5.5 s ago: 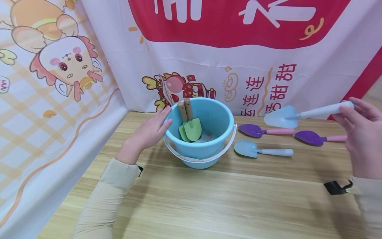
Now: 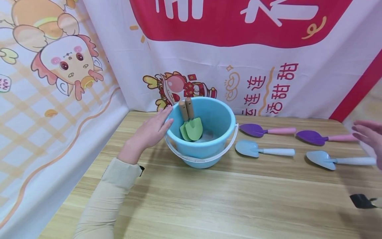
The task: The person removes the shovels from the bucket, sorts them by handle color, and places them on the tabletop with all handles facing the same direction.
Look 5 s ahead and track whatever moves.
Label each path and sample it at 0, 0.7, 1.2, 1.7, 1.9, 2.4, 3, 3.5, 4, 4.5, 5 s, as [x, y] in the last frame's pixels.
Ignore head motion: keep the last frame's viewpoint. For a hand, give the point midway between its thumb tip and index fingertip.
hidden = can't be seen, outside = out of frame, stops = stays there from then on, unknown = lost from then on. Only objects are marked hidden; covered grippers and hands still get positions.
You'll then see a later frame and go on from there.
green shovel with wooden handle: [192, 121] [192, 121] [192, 121] [192, 121] [192, 121] [192, 121] [192, 121] [192, 120] [194, 121] [197, 123] [201, 122]
right hand: [349, 122] [285, 109] [244, 110] [214, 110] [206, 109] [193, 108] [186, 107] [186, 108] [189, 108] [193, 109] [196, 110]

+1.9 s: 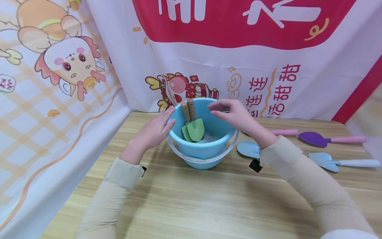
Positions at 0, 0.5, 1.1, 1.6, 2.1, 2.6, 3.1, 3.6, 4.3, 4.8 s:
green shovel with wooden handle: [193, 122] [193, 122] [193, 122] [194, 121] [196, 122] [199, 124] [203, 123] [209, 119] [214, 111] [226, 109]
right hand: [208, 110] [195, 109] [188, 108] [188, 109] [191, 109] [195, 110] [198, 111] [206, 101] [225, 92] [246, 89]

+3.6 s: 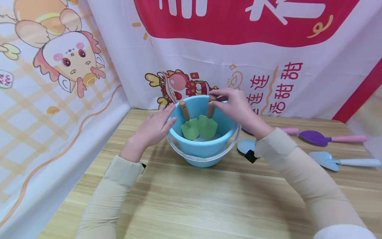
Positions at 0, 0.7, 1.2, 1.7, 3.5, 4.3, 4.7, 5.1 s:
green shovel with wooden handle: [209, 118] [215, 109] [227, 107] [251, 109] [284, 145] [276, 174] [275, 178] [275, 179]
right hand: [207, 99] [227, 90] [248, 88] [280, 90] [315, 142] [299, 174] stops

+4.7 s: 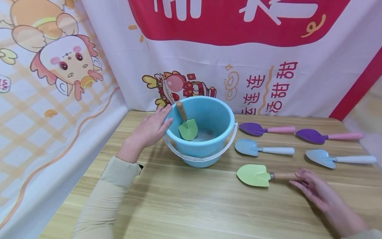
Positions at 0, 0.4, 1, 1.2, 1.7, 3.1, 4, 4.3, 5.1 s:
right hand: [296, 172] [295, 174] [290, 177] [289, 177] [293, 173] [255, 123] [198, 113] [187, 110] [176, 113]

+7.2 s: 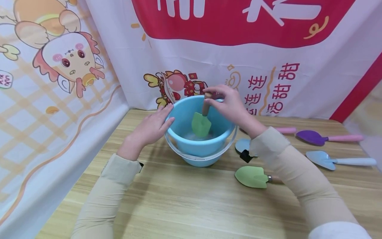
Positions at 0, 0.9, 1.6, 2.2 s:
green shovel with wooden handle: [204, 116] [217, 104] [244, 102] [273, 108]
right hand: [202, 96] [232, 82] [272, 80] [307, 88]

